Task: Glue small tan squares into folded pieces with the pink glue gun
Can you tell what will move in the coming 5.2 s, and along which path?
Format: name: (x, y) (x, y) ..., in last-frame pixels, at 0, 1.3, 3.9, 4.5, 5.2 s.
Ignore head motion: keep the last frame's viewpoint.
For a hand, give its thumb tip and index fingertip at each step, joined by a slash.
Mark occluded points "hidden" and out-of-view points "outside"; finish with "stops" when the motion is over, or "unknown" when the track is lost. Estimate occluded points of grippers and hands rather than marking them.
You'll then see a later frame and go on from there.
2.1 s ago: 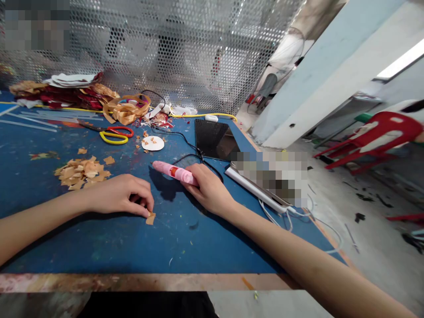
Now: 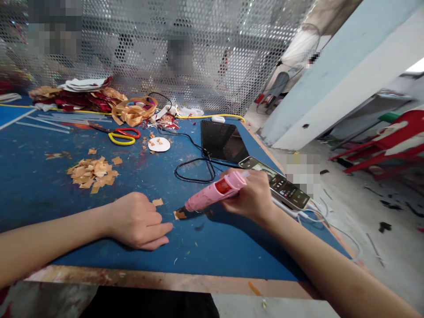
pink glue gun: hidden (213, 196) (191, 172) stops
small tan square: (180, 215) (180, 213) (181, 214) (172, 220) (169, 219)
left hand: (167, 237)/(167, 229) (167, 230)/(172, 221) (165, 231)/(172, 222) (161, 232)/(164, 224) (157, 229)/(159, 223)

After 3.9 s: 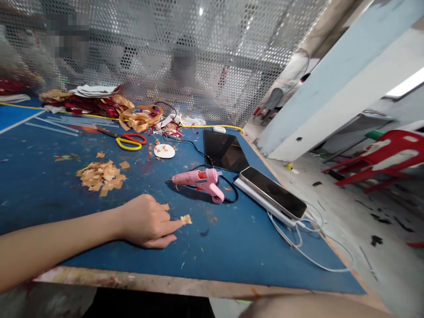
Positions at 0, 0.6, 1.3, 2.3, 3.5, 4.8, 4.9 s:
small tan square: (186, 219) (178, 225) (175, 224) (177, 223) (179, 223) (185, 195) (186, 195)
left hand: (171, 236)/(177, 227) (168, 237)/(170, 229) (165, 233)/(165, 228) (160, 232)/(169, 227) (167, 244)/(180, 223) (186, 190)/(179, 196) (186, 191)/(180, 196)

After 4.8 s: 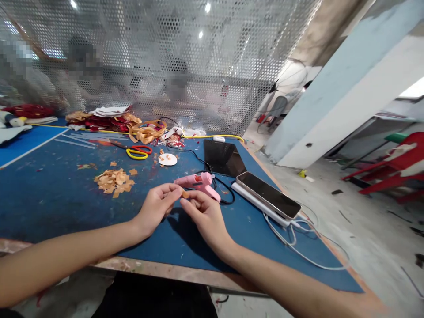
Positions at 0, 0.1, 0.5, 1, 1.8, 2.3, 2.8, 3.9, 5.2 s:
small tan square: (185, 194) (186, 194) (188, 198) (186, 198) (186, 208) (184, 213) (188, 208) (189, 208) (186, 204)
left hand: (185, 189)/(181, 195) (186, 189)/(182, 196) (183, 198)/(185, 198) (182, 198)/(181, 201) (180, 208)/(180, 209) (180, 214)/(178, 216) (184, 210)/(183, 214) (186, 208)/(185, 210) (185, 203)/(183, 206)
right hand: (180, 199)/(180, 199) (183, 198)/(182, 201) (185, 199)/(183, 204) (186, 201)/(185, 205) (187, 209)/(183, 212) (188, 215)/(189, 222) (202, 207)/(200, 213) (189, 209)/(192, 211) (187, 206)/(189, 210)

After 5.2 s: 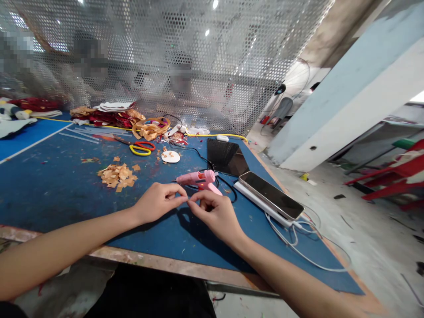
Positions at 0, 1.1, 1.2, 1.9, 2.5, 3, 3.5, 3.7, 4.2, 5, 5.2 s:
pink glue gun: (200, 178) (200, 178) (200, 178) (200, 178) (199, 177) (198, 191) (197, 193) (198, 192) (201, 190) (197, 178) (197, 178)
left hand: (187, 198)/(185, 202) (173, 154)/(170, 153) (173, 155)/(171, 151) (165, 143)/(168, 146) (155, 208)/(159, 209) (153, 213)/(165, 209) (153, 210)/(166, 209) (153, 210)/(166, 208) (153, 210)/(166, 208) stops
right hand: (189, 202)/(191, 206) (183, 214)/(181, 214) (183, 214)/(182, 215) (205, 194)/(207, 196) (203, 189)/(203, 188) (202, 195)/(208, 198) (204, 197)/(207, 199) (206, 197)/(207, 198) (209, 196)/(213, 194) (201, 188)/(205, 189) (200, 189)/(205, 188)

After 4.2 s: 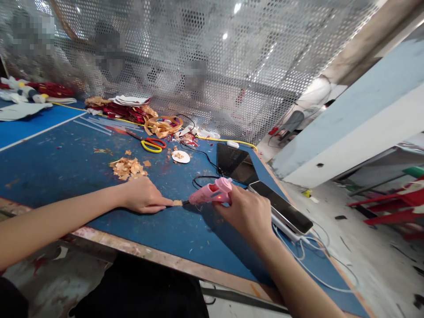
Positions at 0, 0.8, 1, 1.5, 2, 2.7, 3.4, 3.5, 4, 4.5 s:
pink glue gun: (212, 193) (209, 180) stops
left hand: (163, 206)/(175, 205) (168, 206)/(177, 204) (167, 206)/(177, 204) (165, 207)/(174, 205) (166, 206)/(177, 202) (168, 221)/(184, 198) stops
right hand: (220, 199)/(223, 197) (211, 190)/(215, 191) (211, 191)/(215, 191) (211, 191)/(213, 189) (211, 191)/(213, 188) stops

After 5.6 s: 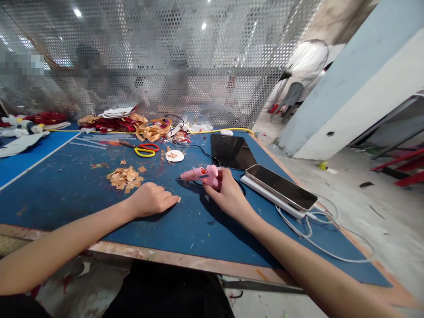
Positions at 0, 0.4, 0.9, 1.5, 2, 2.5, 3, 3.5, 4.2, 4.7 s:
small tan square: (179, 200) (177, 196) (196, 185) (196, 188) (195, 194) (195, 199) (195, 207) (194, 199) (195, 201) (194, 195)
left hand: (175, 199)/(173, 200) (176, 194)/(173, 195) (194, 183)/(190, 189) (191, 188)/(192, 191) (193, 193)/(191, 198) (191, 200)/(189, 202) (191, 205)/(189, 207) (190, 199)/(188, 202) (190, 201)/(189, 203) (192, 195)/(188, 199)
right hand: (207, 185)/(210, 174) (217, 175)/(226, 166) (197, 193)/(199, 189) (198, 193)/(200, 196) (197, 197)/(197, 199) (197, 202)/(197, 205) (196, 208)/(198, 214) (212, 201)/(216, 203) (194, 202)/(197, 203) (196, 196)/(198, 199)

